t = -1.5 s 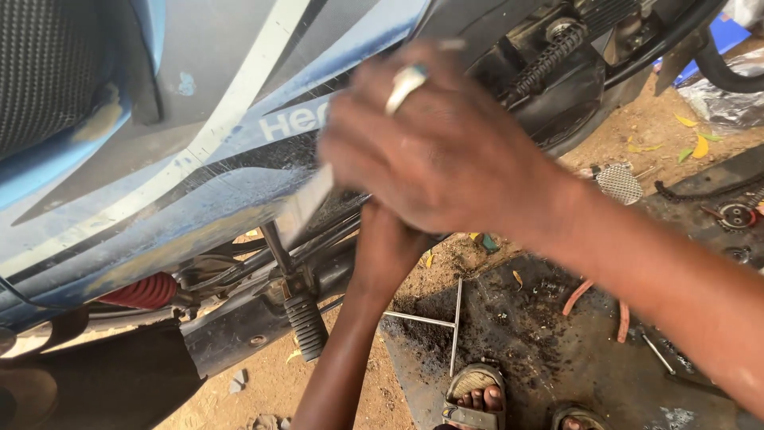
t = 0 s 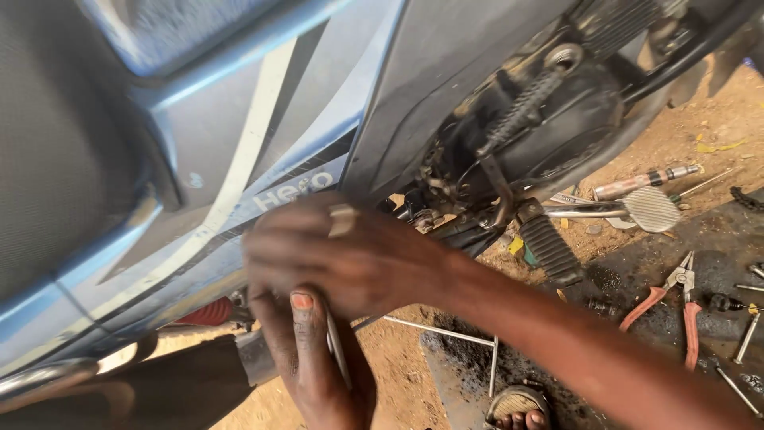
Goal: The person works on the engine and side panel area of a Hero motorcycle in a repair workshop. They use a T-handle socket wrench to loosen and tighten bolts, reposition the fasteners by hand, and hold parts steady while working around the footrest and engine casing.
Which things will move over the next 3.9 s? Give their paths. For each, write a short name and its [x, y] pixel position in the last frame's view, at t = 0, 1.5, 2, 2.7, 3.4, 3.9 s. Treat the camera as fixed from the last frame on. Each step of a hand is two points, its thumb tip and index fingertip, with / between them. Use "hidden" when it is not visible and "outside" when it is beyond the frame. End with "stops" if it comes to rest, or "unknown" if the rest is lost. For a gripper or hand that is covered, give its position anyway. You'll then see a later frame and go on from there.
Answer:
steel T-handle socket wrench: [331, 328] [375, 251] [374, 244] [366, 249] [377, 242] [377, 241]
left hand: [306, 293]/[284, 244] [333, 284]/[375, 236] [346, 264]/[352, 233] [352, 237]/[340, 247] [345, 228]/[339, 242] [398, 277]/[382, 251]
right hand: [284, 303]/[288, 284] [396, 251]/[385, 233] [390, 250]/[382, 232] [375, 249]/[370, 232] [388, 246]/[377, 236] [369, 248]/[377, 235]

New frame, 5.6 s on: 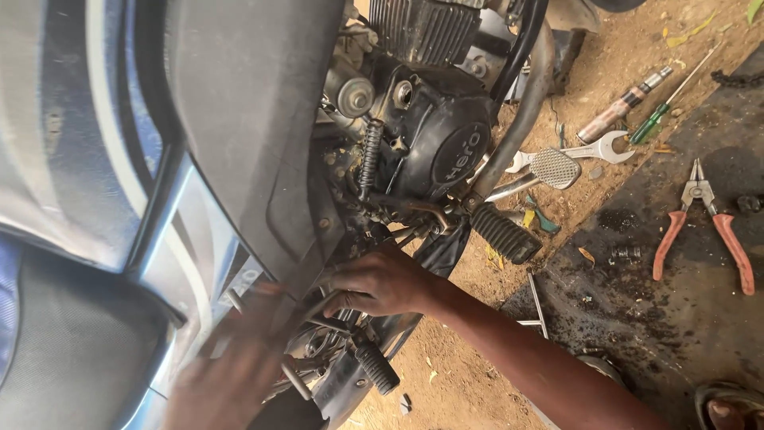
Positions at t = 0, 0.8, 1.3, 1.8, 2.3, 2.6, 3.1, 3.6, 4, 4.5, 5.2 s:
steel T-handle socket wrench: [318, 307] [310, 287] [315, 293] [317, 297] [314, 296] [317, 309] [318, 287] [308, 291] [318, 313] [319, 315] [330, 315]
left hand: [253, 340]/[258, 295] [291, 277]/[294, 272] [263, 293]/[270, 298] [266, 330]/[266, 319] [264, 339]/[251, 312] [256, 324]/[253, 321] [274, 325]/[276, 295] [238, 334]/[243, 313] [268, 330]/[288, 349] [275, 338]/[289, 363] [267, 343]/[278, 362]
right hand: [326, 308]/[323, 288] [328, 293]/[335, 280] [337, 292]/[333, 279] [345, 287]/[336, 277] [356, 279]/[334, 272] [350, 286]/[337, 284] [359, 278]/[335, 268] [356, 268]/[338, 264] [355, 288]/[340, 282] [353, 292]/[335, 287] [362, 289]/[338, 288]

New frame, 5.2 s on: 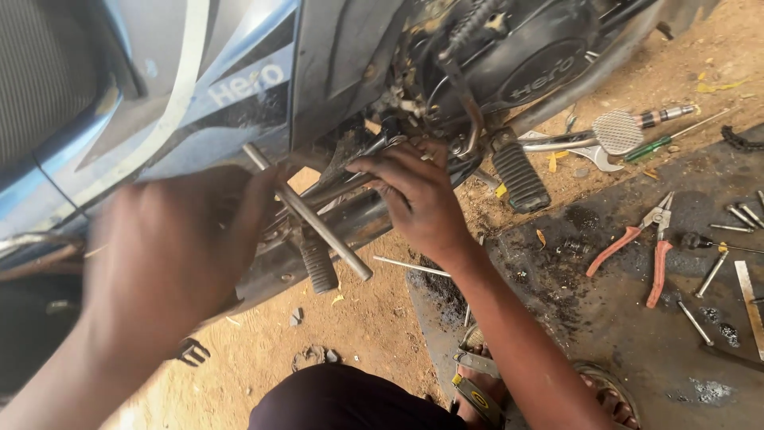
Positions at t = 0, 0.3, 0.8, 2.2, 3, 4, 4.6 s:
steel T-handle socket wrench: [340, 189] [342, 186] [345, 189] [364, 185] [364, 184] [338, 197] [348, 172]
left hand: [267, 185]/[263, 216] [315, 206]/[271, 213] [347, 219]/[292, 200] [336, 235]/[345, 205] [342, 243]/[335, 188] [292, 176]/[276, 176] [265, 144]/[226, 66]
right hand: [374, 180]/[353, 166] [371, 179]/[349, 164] [378, 183]/[353, 160] [380, 180]/[359, 154] [378, 182]/[358, 160] [373, 185]/[355, 168] [381, 178]/[364, 147]

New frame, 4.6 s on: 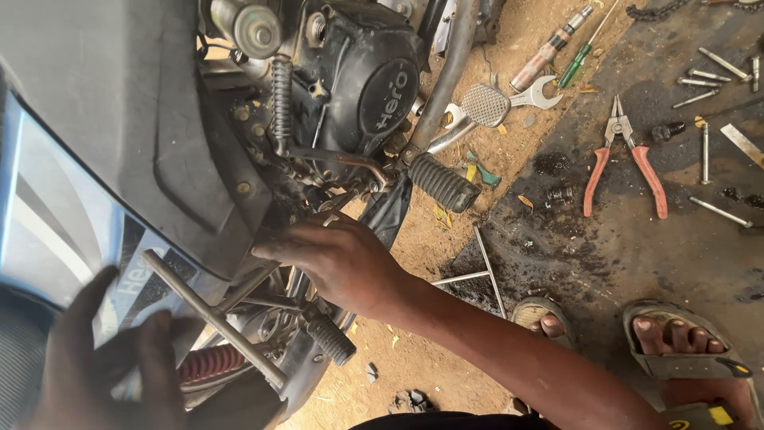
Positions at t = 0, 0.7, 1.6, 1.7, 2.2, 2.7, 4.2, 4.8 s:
steel T-handle socket wrench: [251, 284] [247, 279] [244, 284] [245, 282] [244, 283] [238, 289] [243, 287] [238, 295]
left hand: [151, 316]/[91, 280] [170, 297]/[134, 283] [224, 312]/[192, 289] [233, 323]/[194, 288] [189, 283]/[166, 295] [177, 299]/[188, 334] [227, 336]/[197, 291] [202, 308]/[186, 308]
right hand: [297, 262]/[258, 253] [297, 254]/[255, 254] [294, 259]/[253, 258] [294, 258]/[254, 257] [293, 262]/[251, 258] [283, 264]/[244, 263] [281, 270]/[245, 271] [275, 276]/[243, 276]

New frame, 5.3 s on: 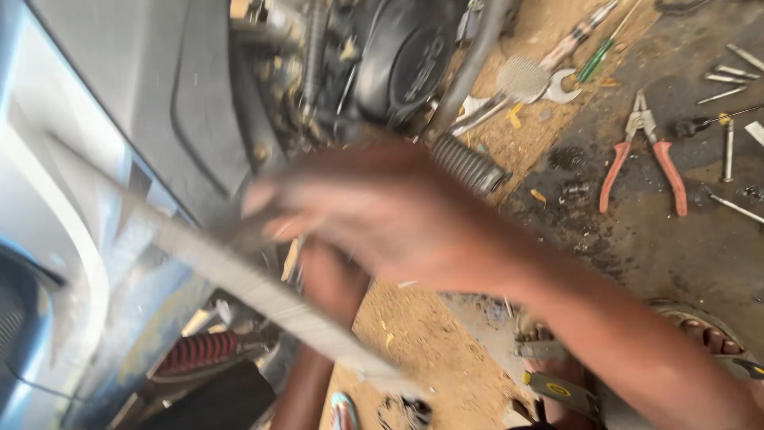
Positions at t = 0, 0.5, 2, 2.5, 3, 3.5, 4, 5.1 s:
steel T-handle socket wrench: [245, 229] outside hidden hidden hidden hidden hidden [671, 242]
left hand: [366, 239]/[344, 218] [365, 180]/[373, 157] [373, 173]/[378, 157] [354, 182]/[363, 163] [353, 189]/[368, 157] [365, 181]/[368, 167] [358, 196]/[371, 171] [534, 156]/[548, 144]
right hand: [305, 217]/[276, 204] outside unknown

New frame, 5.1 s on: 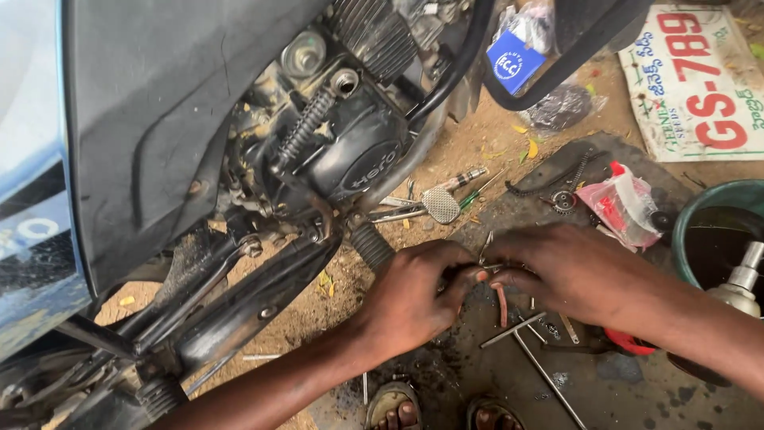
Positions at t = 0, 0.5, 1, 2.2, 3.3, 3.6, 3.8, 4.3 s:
kick-start lever with ribbed rubber grip: [284, 177] [284, 177] [284, 177] [303, 318] [301, 321] [292, 326] [295, 327] [284, 325]
left hand: [459, 277]/[469, 271] [405, 332]/[399, 282] [329, 255]/[288, 227] [313, 240]/[303, 229] [316, 241]/[299, 237] [321, 238]/[303, 234] [318, 241]/[298, 237] [338, 249]/[321, 231]
right hand: [491, 281]/[488, 257] [555, 262]/[546, 243] [342, 210]/[307, 139] [273, 280]/[282, 307] [293, 314]/[287, 328] [278, 302]/[270, 313] [280, 312]/[271, 323] [251, 296]/[233, 303]

